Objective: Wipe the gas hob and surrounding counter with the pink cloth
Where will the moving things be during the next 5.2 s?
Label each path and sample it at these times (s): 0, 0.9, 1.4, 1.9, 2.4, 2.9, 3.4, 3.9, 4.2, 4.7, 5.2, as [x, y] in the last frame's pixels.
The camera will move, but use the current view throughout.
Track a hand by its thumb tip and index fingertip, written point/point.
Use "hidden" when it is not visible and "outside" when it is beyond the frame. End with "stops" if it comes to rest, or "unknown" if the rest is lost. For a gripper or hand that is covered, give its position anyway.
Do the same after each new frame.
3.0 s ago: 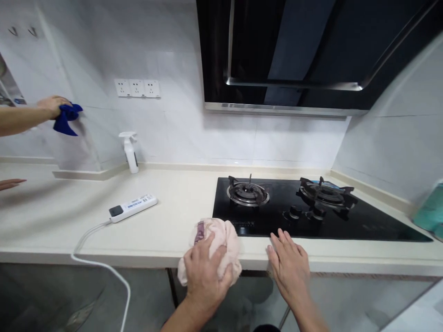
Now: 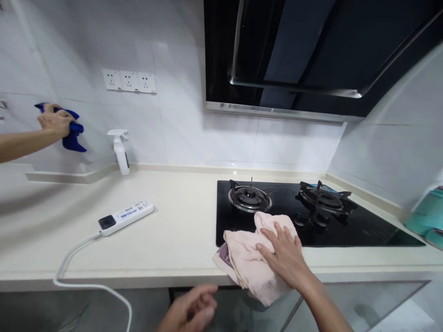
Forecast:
pink cloth: [258, 258] [265, 250] [334, 252] [362, 244] [263, 246] [242, 247] [350, 246] [292, 253] [280, 241] [282, 225] hidden
right hand: [259, 245]/[261, 231] [275, 238]/[267, 230] [346, 234]/[341, 231] [359, 231]/[360, 229] [260, 250]/[262, 231] [248, 261]/[245, 241] [356, 234]/[358, 233] [294, 240]/[293, 233] [276, 216]/[275, 215] [277, 202]/[275, 199] unknown

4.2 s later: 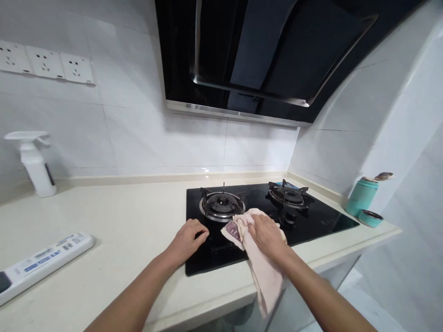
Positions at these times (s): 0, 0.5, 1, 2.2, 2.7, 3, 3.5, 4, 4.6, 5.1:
pink cloth: [258, 251] [257, 231] hidden [226, 249] [216, 253] [190, 238] [173, 217] [174, 255] [169, 277] [160, 229]
left hand: [209, 233]/[209, 238] [208, 235]/[209, 240] [210, 238]/[212, 239] [209, 231]/[211, 233] [199, 219]/[202, 222] [192, 218]/[195, 214] [186, 212]/[187, 208] [191, 219]/[193, 217] [189, 256]/[186, 241] [171, 214]/[167, 209]
right hand: [252, 225]/[251, 223] [251, 208]/[249, 205] unknown

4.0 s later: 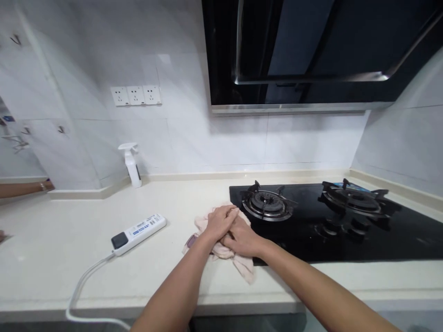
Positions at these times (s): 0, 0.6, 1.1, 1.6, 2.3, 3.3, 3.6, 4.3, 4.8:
pink cloth: [223, 240] [220, 258] [209, 217] [206, 201] [181, 273] [214, 288] [203, 292] [128, 301] [256, 298]
left hand: [236, 210]/[237, 209] [236, 243]/[232, 229] [217, 205]/[214, 201] [216, 193]/[211, 191] [196, 253]/[195, 240] [231, 267]/[230, 250] [219, 301]/[218, 272] [139, 292]/[136, 276] [301, 316]/[286, 283]

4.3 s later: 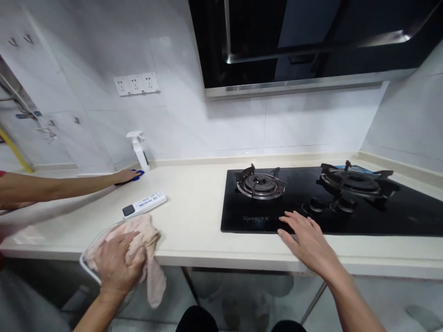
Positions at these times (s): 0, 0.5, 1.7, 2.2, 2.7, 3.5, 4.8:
pink cloth: [133, 253] [233, 256] [133, 250] [201, 252] [261, 258] [175, 256] [211, 251]
left hand: [141, 247]/[139, 236] [269, 272]/[258, 247] [134, 255]/[137, 235] [206, 266]/[211, 241] [272, 269]/[278, 251] [186, 255]/[184, 232] [228, 241]/[223, 220]

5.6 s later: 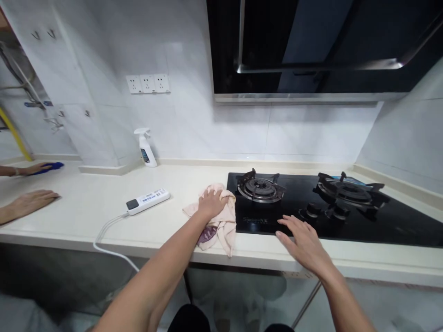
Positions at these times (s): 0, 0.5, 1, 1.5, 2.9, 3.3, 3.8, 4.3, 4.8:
pink cloth: [215, 219] [190, 244] [181, 231] [199, 210] [211, 246] [229, 248] [247, 255] [240, 245] [240, 244]
left hand: [227, 196]/[220, 191] [199, 234]/[196, 218] [194, 213]/[193, 205] [211, 191]/[207, 187] [230, 247]/[227, 234] [253, 267]/[250, 241] [266, 237]/[263, 224] [236, 199]/[240, 192] [231, 190]/[234, 191]
right hand: [279, 232]/[278, 223] [279, 233]/[278, 223] [279, 235]/[279, 225] [280, 233]/[279, 225] [279, 230]/[277, 224] [280, 230]/[277, 224] [293, 221]/[286, 216] [239, 227]/[246, 218] [236, 213]/[238, 205]

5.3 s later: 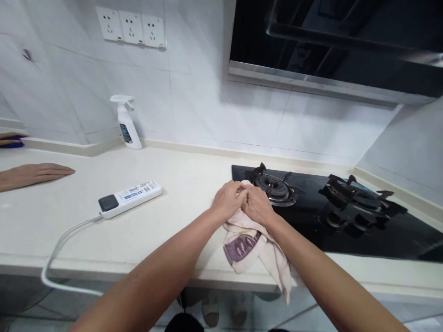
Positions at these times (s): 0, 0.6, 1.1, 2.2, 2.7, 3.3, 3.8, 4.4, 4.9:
pink cloth: [251, 235] [252, 250] [339, 279] [267, 285] [389, 294] [307, 287] [230, 280] [264, 285] [380, 293]
left hand: [243, 192]/[246, 191] [234, 186]/[235, 192] [241, 192]/[240, 199] [243, 196]/[240, 201] [244, 198]/[241, 202] [247, 200]/[244, 203] stops
right hand: [239, 196]/[238, 191] [253, 221]/[248, 210] [346, 272]/[336, 258] [269, 289]/[267, 272] [397, 295]/[391, 267] unknown

